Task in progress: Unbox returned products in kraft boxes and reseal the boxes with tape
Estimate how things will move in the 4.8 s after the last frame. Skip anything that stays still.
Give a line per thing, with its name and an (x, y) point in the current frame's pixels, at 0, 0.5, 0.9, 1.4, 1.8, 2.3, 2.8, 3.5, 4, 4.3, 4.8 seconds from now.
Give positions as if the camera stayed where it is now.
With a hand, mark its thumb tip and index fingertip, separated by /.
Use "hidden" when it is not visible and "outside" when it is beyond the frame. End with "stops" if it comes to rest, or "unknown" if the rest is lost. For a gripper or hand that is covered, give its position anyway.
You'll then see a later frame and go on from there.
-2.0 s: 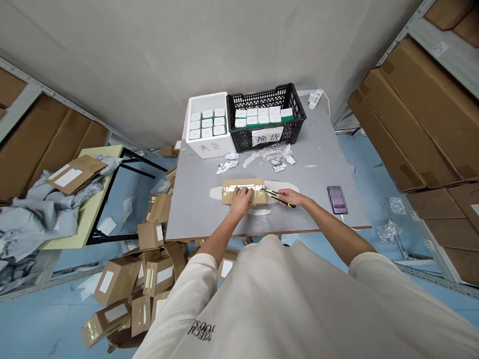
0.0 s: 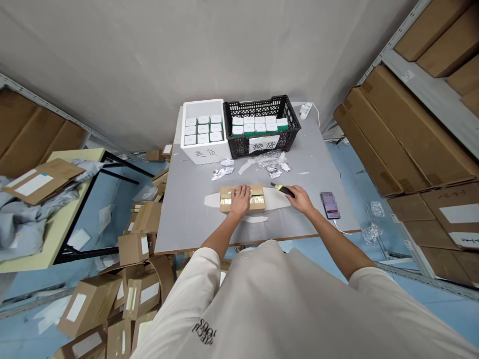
small taped kraft box: (242, 197) (242, 198) (236, 198) (242, 201) (242, 198) (233, 200) (233, 205) stops
black and yellow utility knife: (284, 190) (259, 186) (254, 190) (254, 202) (267, 194) (262, 201) (270, 208) (263, 195) (271, 207) (271, 207) (275, 203)
left hand: (249, 197)/(252, 186) (247, 212)/(246, 198) (232, 208)/(232, 201) (232, 206)/(233, 199) (256, 206)/(247, 190) (237, 216)/(246, 197) (247, 217)/(248, 205) (247, 217)/(249, 204) (248, 217)/(248, 205) (247, 217)/(250, 204) (245, 205)/(245, 191)
right hand: (285, 195)/(283, 187) (260, 191)/(258, 186) (255, 196)/(254, 192) (254, 206)/(256, 205) (266, 197)/(268, 196) (259, 200)/(261, 200) (268, 206)/(268, 209) (264, 199)/(263, 198) (270, 208)/(272, 211) (269, 208)/(271, 210) (273, 203)/(273, 204)

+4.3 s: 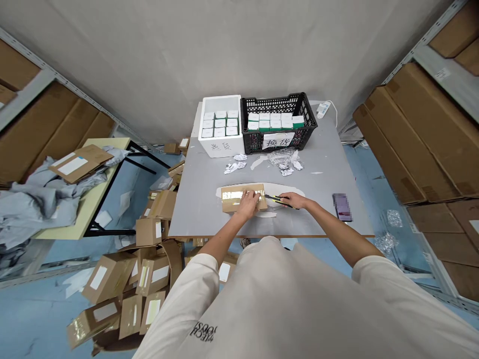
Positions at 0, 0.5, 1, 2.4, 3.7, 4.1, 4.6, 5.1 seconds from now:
small taped kraft box: (244, 197) (243, 197) (243, 196) (243, 197) (266, 189) (267, 190) (269, 195) (266, 186)
black and yellow utility knife: (281, 201) (286, 199) (279, 199) (267, 193) (290, 191) (291, 191) (295, 183) (287, 177)
left hand: (257, 209)/(261, 197) (257, 198)/(257, 184) (252, 195)/(255, 184) (239, 212)/(232, 195) (250, 199)/(245, 190) (251, 202)/(249, 194) (249, 197)/(247, 188) (250, 196)/(254, 191)
right hand: (279, 202)/(281, 205) (284, 198)/(283, 199) (280, 203)/(275, 197) (267, 199)/(267, 195) (289, 194)/(290, 193) (290, 194)/(291, 193) (294, 186)/(294, 186) (286, 178)/(285, 174)

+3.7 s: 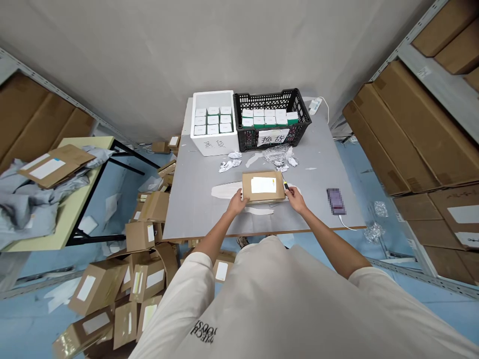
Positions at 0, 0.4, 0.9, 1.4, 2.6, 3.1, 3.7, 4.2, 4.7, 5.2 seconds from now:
black and yellow utility knife: (287, 187) (288, 187) (292, 179) (284, 174) (256, 182) (256, 181) (255, 182) (257, 183) (276, 180) (290, 180)
left hand: (248, 198)/(242, 189) (248, 200)/(246, 192) (247, 195)/(245, 186) (248, 194)/(252, 189) stops
right hand: (286, 190)/(287, 190) (288, 190)/(288, 189) (291, 182)/(291, 182) (283, 175)/(282, 171) (256, 182)/(258, 184) (256, 183)/(258, 183) (256, 183)/(258, 185) (259, 182)/(262, 185) (276, 181)/(280, 183) (292, 181)/(293, 184)

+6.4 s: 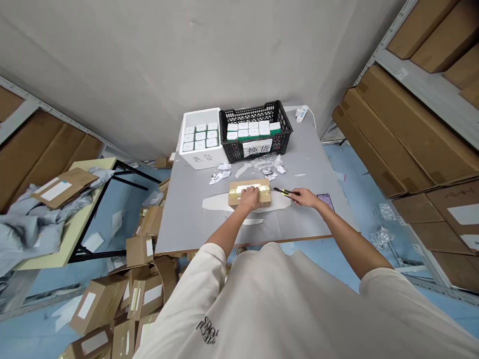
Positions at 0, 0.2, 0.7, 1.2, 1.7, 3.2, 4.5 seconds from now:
black and yellow utility knife: (289, 192) (287, 191) (280, 187) (288, 200) (284, 193) (282, 188) (259, 182)
left hand: (262, 204)/(259, 192) (262, 206)/(259, 192) (261, 207)/(260, 193) (261, 205)/(259, 194) (256, 192)/(258, 184) (257, 189)/(257, 180) (240, 204)/(242, 196)
right hand: (288, 196)/(291, 199) (287, 195)/(288, 196) (284, 188)/(282, 189) (283, 199)/(287, 202) (288, 194)/(285, 195) (284, 193)/(280, 186) (260, 187)/(259, 184)

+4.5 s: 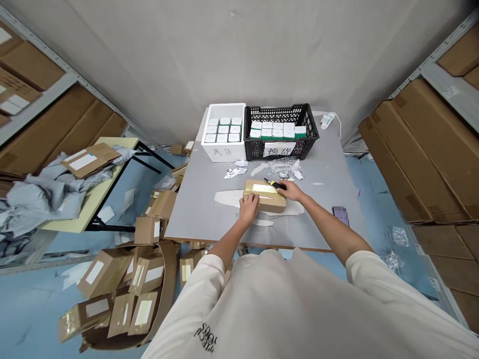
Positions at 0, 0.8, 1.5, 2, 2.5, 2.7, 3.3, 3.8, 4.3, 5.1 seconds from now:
small taped kraft box: (264, 195) (243, 202) (237, 202) (237, 197) (253, 193) stops
black and yellow utility knife: (277, 184) (256, 202) (254, 189) (262, 200) (282, 199) (283, 194) (286, 191) (285, 194) (292, 206) (289, 200)
left hand: (256, 204)/(259, 196) (232, 199)/(232, 192) (250, 215)/(244, 194) (237, 211)/(249, 198) (259, 206)/(266, 193) (268, 205)/(269, 193) (269, 207)/(270, 195) (269, 207)/(271, 195) (269, 208)/(270, 196) (262, 195)/(267, 186)
right hand: (278, 190)/(277, 187) (256, 208)/(256, 205) (250, 187)/(253, 188) (258, 197)/(261, 198) (277, 196)/(279, 197) (286, 196)/(286, 199) (291, 193)/(288, 193) (286, 197)/(288, 200) (289, 205)/(289, 208) (289, 203)/(286, 199)

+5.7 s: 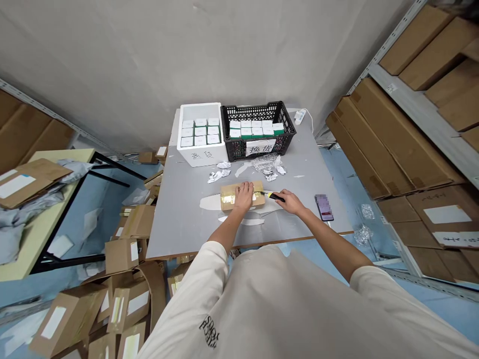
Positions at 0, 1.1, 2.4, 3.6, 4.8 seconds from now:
black and yellow utility knife: (275, 196) (278, 190) (293, 199) (280, 214) (280, 214)
left hand: (252, 193)/(254, 184) (252, 192)/(254, 185) (233, 207)/(229, 197) (227, 207)/(225, 198) (228, 217)/(221, 198)
right hand: (277, 200)/(273, 193) (278, 195)/(274, 189) (289, 207)/(292, 202) (255, 187)/(255, 181) (252, 195)/(253, 183)

